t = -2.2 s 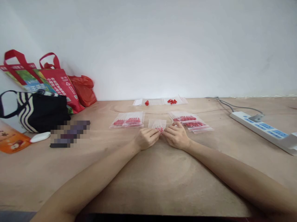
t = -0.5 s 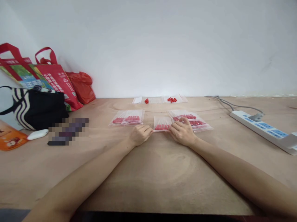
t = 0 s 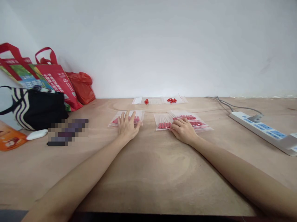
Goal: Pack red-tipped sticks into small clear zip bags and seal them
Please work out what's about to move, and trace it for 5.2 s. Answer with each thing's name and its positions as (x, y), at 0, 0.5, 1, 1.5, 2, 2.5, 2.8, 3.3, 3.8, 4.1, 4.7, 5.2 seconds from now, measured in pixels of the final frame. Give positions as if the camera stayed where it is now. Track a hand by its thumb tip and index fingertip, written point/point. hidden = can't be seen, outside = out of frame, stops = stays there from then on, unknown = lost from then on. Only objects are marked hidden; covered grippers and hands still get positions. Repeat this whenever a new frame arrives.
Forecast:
clear zip bag of red-tipped sticks: (134, 118) (136, 119) (148, 124) (157, 128) (155, 128) (156, 128) (154, 127) (153, 127) (157, 125) (158, 125) (159, 124) (163, 124)
clear zip bag of red-tipped sticks: hidden hidden (138, 123) (136, 120) (131, 118) stops
left hand: (141, 122)/(136, 113) (137, 124)/(138, 119) (153, 131)/(158, 127) (153, 136)/(156, 126) (155, 136)/(156, 136) (154, 135)/(156, 135) (158, 135)/(160, 135) (160, 137)/(159, 137) (154, 133)/(154, 133) (150, 130)/(151, 131) (148, 129)/(149, 130) (147, 128)/(147, 121)
right hand: (170, 128)/(171, 128) (173, 125)/(173, 128) (166, 134)/(164, 127) (168, 133)/(165, 134) (168, 131)/(166, 133) (169, 131)/(168, 133) (166, 134)/(166, 136) (164, 135)/(162, 137) (168, 132)/(166, 134) (171, 130)/(168, 132) (173, 130)/(169, 130) (170, 128)/(164, 127)

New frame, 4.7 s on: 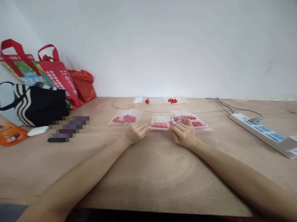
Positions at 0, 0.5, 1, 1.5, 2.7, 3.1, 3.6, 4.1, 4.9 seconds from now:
clear zip bag of red-tipped sticks: (160, 123) (163, 124) (163, 118) stops
clear zip bag of red-tipped sticks: (131, 117) (131, 117) (133, 116) (138, 128) (153, 130) (155, 129) (154, 130) (155, 130) (152, 129)
left hand: (149, 128)/(149, 129) (147, 127)/(148, 121) (142, 119)/(136, 116) (143, 132)/(141, 128) (157, 142)/(158, 133) (153, 138)/(156, 138) (152, 139)/(154, 139) (149, 140)/(150, 141) (156, 138)/(155, 139)
right hand: (173, 130)/(170, 130) (170, 128)/(164, 126) (165, 125)/(164, 120) (167, 125)/(165, 121) (167, 135)/(163, 135) (168, 133)/(167, 135) (168, 134)/(165, 136) (169, 134)/(166, 137) (159, 137)/(159, 139)

